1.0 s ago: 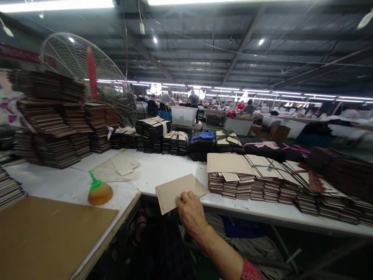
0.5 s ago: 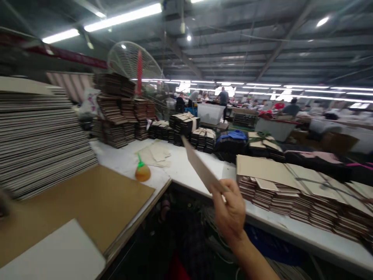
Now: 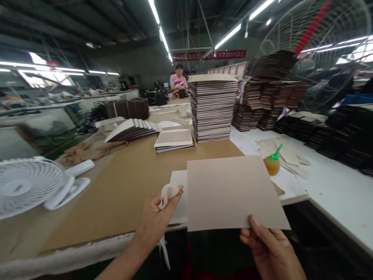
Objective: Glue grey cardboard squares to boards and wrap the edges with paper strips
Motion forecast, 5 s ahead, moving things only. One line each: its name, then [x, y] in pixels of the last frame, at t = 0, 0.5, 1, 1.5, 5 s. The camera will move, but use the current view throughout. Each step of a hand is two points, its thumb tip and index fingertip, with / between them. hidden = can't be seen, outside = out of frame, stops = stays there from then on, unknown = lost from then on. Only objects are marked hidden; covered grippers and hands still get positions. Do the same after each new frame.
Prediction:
grey cardboard sheet: [233, 194] [204, 197] [194, 201] [183, 197] [181, 159]
bunch of white paper strips: hidden [145, 208] [150, 203] [152, 203] [174, 181]
right hand: [252, 220]/[252, 215] [271, 210]/[259, 194] unknown

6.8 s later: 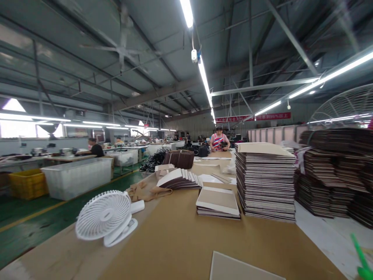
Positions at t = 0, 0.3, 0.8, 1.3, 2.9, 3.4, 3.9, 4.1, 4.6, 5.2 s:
amber glue bottle with green nozzle: hidden hidden hidden [265, 249] [233, 240] [235, 238] [238, 240] [237, 237] [230, 236] [229, 236]

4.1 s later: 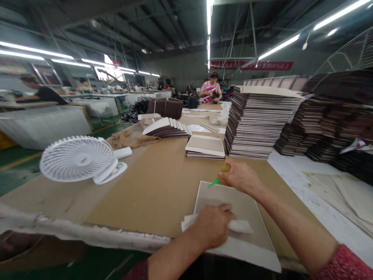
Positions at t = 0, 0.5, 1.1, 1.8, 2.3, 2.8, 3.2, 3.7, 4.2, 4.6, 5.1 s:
amber glue bottle with green nozzle: [225, 172] [219, 172] [219, 172] [218, 171] [221, 172] [216, 173] [234, 174] [261, 181] [273, 184] [240, 178] [259, 181]
right hand: [223, 172]/[227, 170] [217, 172]/[221, 169] [217, 172]/[220, 168] [215, 173]/[217, 168] [220, 173]/[222, 168] [216, 173]/[217, 167] [231, 175]/[233, 170] [257, 181]/[262, 177] [267, 182]/[272, 181] [236, 177]/[241, 175] [254, 179]/[260, 177]

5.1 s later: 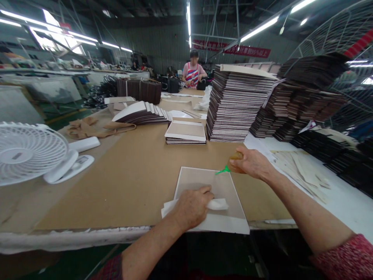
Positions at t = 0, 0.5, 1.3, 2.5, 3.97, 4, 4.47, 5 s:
amber glue bottle with green nozzle: [235, 161] [210, 160] [201, 158] [229, 161] [262, 173] [266, 172] [302, 173] [289, 186]
bunch of white paper strips: [194, 206] [195, 206] [194, 206] [194, 206] [194, 207] [195, 206] [196, 193] [192, 211]
left hand: [205, 206]/[214, 200] [205, 206]/[215, 199] [205, 206]/[213, 200] [205, 206]/[215, 199] [199, 205]/[215, 198] [199, 205]/[215, 198] [206, 191]/[209, 180] [213, 190]/[211, 196]
right hand: [232, 159]/[237, 157] [209, 159]/[213, 156] [200, 159]/[204, 155] [225, 159]/[230, 157] [267, 163]/[261, 165] [270, 163]/[264, 165] [303, 172]/[301, 172] [280, 193]/[276, 183]

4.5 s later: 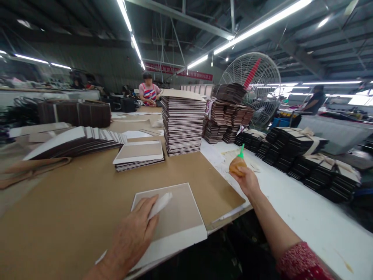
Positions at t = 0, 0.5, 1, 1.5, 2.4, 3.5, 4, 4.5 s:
amber glue bottle with green nozzle: [238, 166] [234, 178] stops
bunch of white paper strips: [146, 218] [133, 242] [121, 248] [113, 225] [123, 206] [127, 203] stops
single white paper strip: hidden hidden [167, 213] [160, 197] [162, 190] stops
left hand: [157, 211]/[161, 198] [154, 209]/[159, 215] [147, 228]/[143, 230] [133, 199]/[130, 205] [137, 192]/[135, 192] [138, 191]/[133, 189] [140, 192]/[134, 194] [139, 191]/[136, 192]
right hand: [236, 165]/[236, 165] [214, 189]/[214, 181] [188, 193]/[192, 200] [183, 186]/[188, 191] [181, 184]/[186, 181] [181, 183]/[185, 180] [183, 185]/[185, 180] [183, 186]/[185, 184]

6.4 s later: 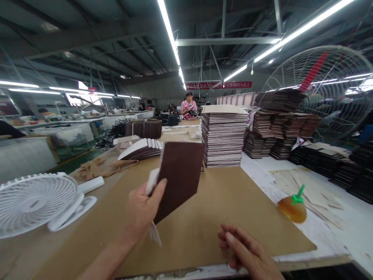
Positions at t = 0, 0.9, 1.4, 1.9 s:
white board with dark brown backing: [178, 177] [183, 159] stops
bunch of white paper strips: [152, 198] [146, 182] [157, 180] [157, 178]
left hand: [165, 187]/[165, 189] [155, 170]/[154, 173] [164, 165]/[164, 171] [164, 164]/[165, 170]
right hand: [229, 233]/[220, 227] [192, 148]/[193, 148] [194, 155]/[196, 152] [194, 167]/[196, 160]

